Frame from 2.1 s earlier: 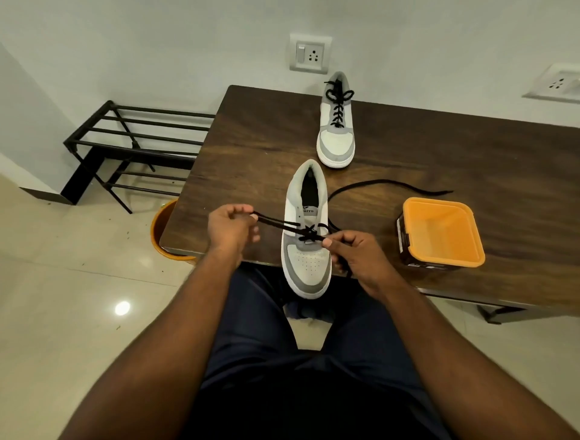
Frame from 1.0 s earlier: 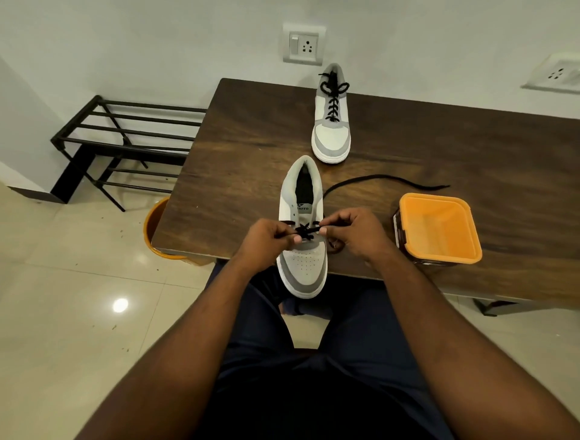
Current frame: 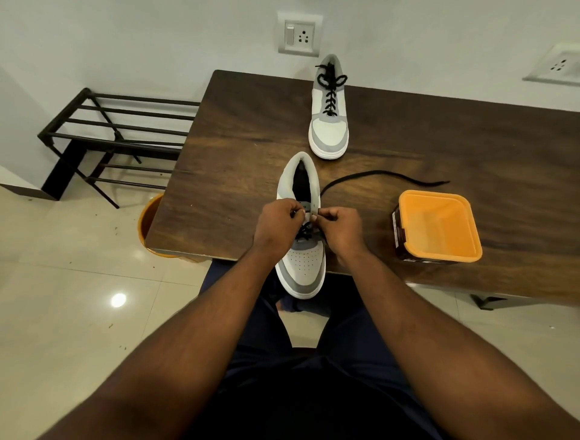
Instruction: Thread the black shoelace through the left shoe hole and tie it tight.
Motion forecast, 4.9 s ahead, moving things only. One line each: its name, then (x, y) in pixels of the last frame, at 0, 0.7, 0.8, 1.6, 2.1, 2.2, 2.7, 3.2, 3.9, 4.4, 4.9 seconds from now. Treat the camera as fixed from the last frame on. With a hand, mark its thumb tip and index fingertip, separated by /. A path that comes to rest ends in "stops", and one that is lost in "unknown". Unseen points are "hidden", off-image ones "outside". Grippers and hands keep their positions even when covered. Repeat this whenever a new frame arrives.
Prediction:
black shoelace: (306, 230) (311, 236) (312, 236) (315, 229) (320, 213) (321, 212) (319, 216) (314, 223) (318, 232) (314, 238) (319, 231)
left hand: (301, 209)/(305, 214) (300, 219)/(302, 232) (306, 221)/(309, 228) (304, 234)/(292, 211) (303, 234)/(288, 210) (303, 235)/(288, 211) (302, 236)/(287, 212) (303, 237)/(288, 211) (289, 245)/(292, 247) (298, 256)/(297, 262) (276, 225)/(273, 232)
right hand: (313, 216)/(310, 215) (317, 227)/(309, 225) (317, 228)/(313, 225) (321, 210)/(321, 209) (377, 155)/(375, 153) (385, 149)/(385, 143) (328, 205)/(328, 204) (312, 230)/(308, 222) (310, 269)/(311, 247) (345, 217)/(341, 212) (371, 207)/(370, 200)

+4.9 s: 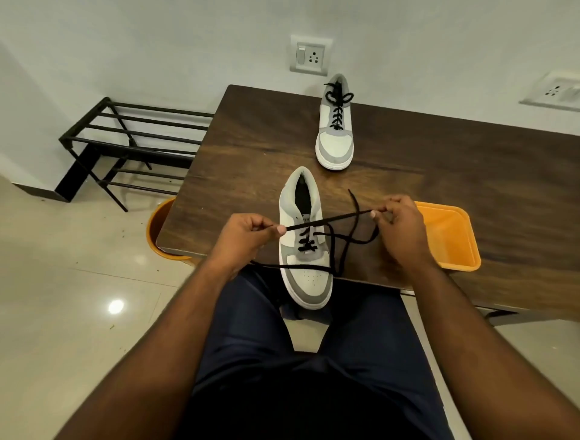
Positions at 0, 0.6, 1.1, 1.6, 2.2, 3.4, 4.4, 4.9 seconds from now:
black shoelace: (324, 234) (317, 238) (312, 240) (312, 242) (310, 240) (302, 237) stops
left hand: (285, 226)/(281, 232) (280, 232)/(276, 235) (289, 241)/(293, 221) (299, 219)/(295, 210) (293, 218)/(284, 234) (242, 218)/(245, 214) (285, 221)/(286, 208) (264, 218)/(264, 210)
right hand: (374, 214)/(373, 208) (334, 244)/(337, 213) (319, 242)/(317, 219) (319, 231)/(317, 231) (313, 222)/(310, 223) (308, 227)/(299, 218) (312, 231)/(303, 223) (316, 231)/(308, 223)

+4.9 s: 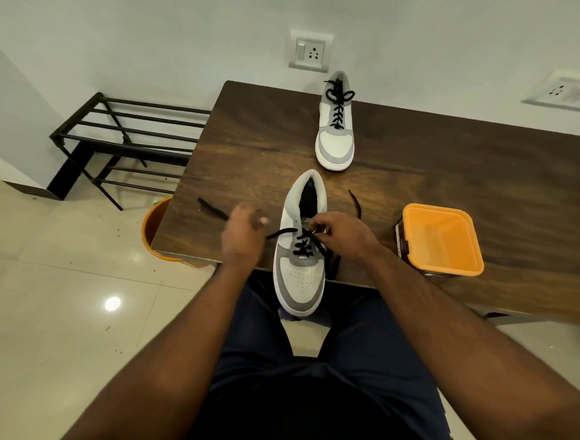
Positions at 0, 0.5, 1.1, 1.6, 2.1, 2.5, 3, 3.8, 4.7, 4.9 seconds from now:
left hand: (263, 222)/(263, 213) (266, 226)/(263, 217) (282, 229)/(278, 213) (286, 193)/(284, 182) (301, 229)/(306, 220) (308, 230)/(311, 218) (252, 235)/(243, 232) (316, 242)/(317, 227) (298, 222)/(300, 228) (305, 216)/(304, 221)
right hand: (316, 235)/(308, 227) (324, 226)/(309, 225) (323, 226)/(311, 210) (297, 243)/(292, 247) (307, 236)/(305, 236) (319, 234)/(317, 230) (335, 240)/(334, 237) (323, 235)/(318, 225) (326, 223)/(330, 216) (307, 218)/(316, 223)

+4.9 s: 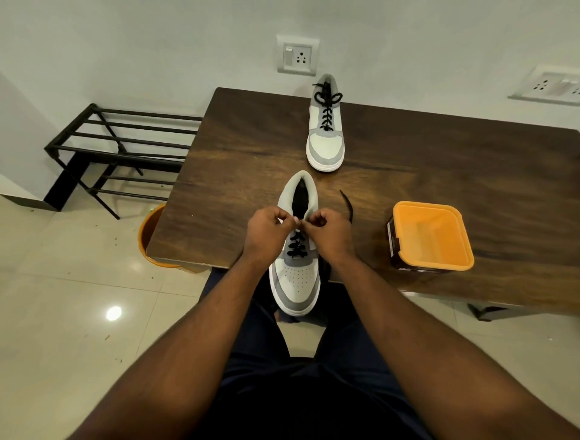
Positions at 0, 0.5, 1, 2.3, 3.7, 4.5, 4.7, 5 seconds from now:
black shoelace: (297, 241) (302, 242) (303, 242) (316, 221) (316, 218) (316, 223) (318, 224) (317, 228)
left hand: (295, 217)/(295, 222) (299, 217)/(301, 222) (310, 217)/(308, 220) (308, 230)/(294, 212) (305, 229)/(292, 218) (304, 229)/(290, 225) (304, 231)/(291, 223) (302, 227)/(296, 214)
right hand: (298, 220)/(307, 224) (309, 225)/(303, 227) (315, 223)/(310, 226) (366, 176)/(359, 177) (351, 164)/(351, 163) (354, 184)/(341, 183) (345, 206)/(346, 203) (308, 254)/(316, 246)

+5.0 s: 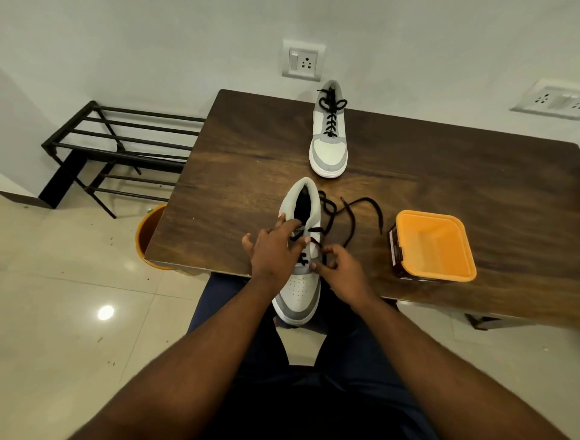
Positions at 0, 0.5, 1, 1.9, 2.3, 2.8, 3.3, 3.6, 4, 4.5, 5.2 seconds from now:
black shoelace: (320, 236) (312, 242) (316, 245) (313, 238) (308, 245) (313, 238) (302, 244) (302, 243) (298, 248) (298, 249) (296, 237)
left hand: (305, 234)/(299, 221) (287, 248)/(304, 257) (294, 233)/(298, 216) (295, 244)/(302, 253) (302, 240)/(305, 254) (296, 248)/(303, 234) (295, 233)/(289, 219) (272, 218)/(276, 217) (283, 235)/(288, 226) (286, 237)/(289, 230) (164, 211)/(153, 201)
right hand: (311, 261)/(319, 254) (293, 266)/(292, 276) (300, 280)/(297, 267) (348, 226)/(345, 226) (310, 257)/(305, 242) (347, 232)/(326, 205) (304, 249)/(298, 238) (316, 229)/(312, 228) (302, 223)/(301, 226) (297, 225)/(295, 228) (311, 230)/(299, 222)

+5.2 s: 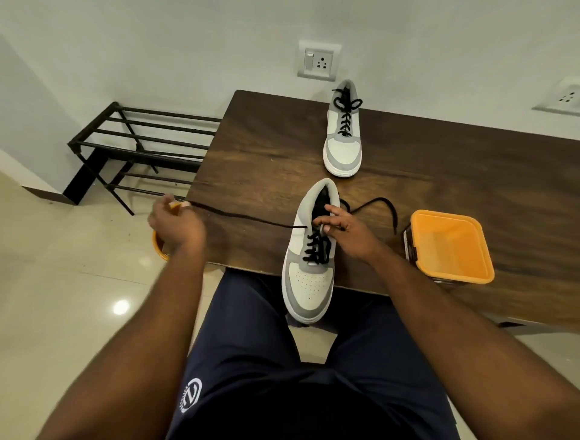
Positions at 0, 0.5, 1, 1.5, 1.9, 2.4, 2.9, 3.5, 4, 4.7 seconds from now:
left hand: (182, 206)/(172, 196) (300, 228)/(304, 227) (302, 230)/(303, 217) (288, 227)/(279, 226) (303, 205)/(304, 204) (316, 216)/(320, 208) (317, 238)/(317, 227) (237, 204)/(223, 214) (315, 229)/(307, 215) (303, 213)/(298, 228)
right hand: (324, 228)/(312, 220) (324, 232)/(314, 225) (325, 234)/(314, 223) (350, 235)/(345, 226) (343, 218)/(347, 199) (335, 220)/(315, 191) (327, 232)/(314, 220) (388, 188)/(398, 192) (324, 232)/(324, 212) (339, 222)/(336, 224)

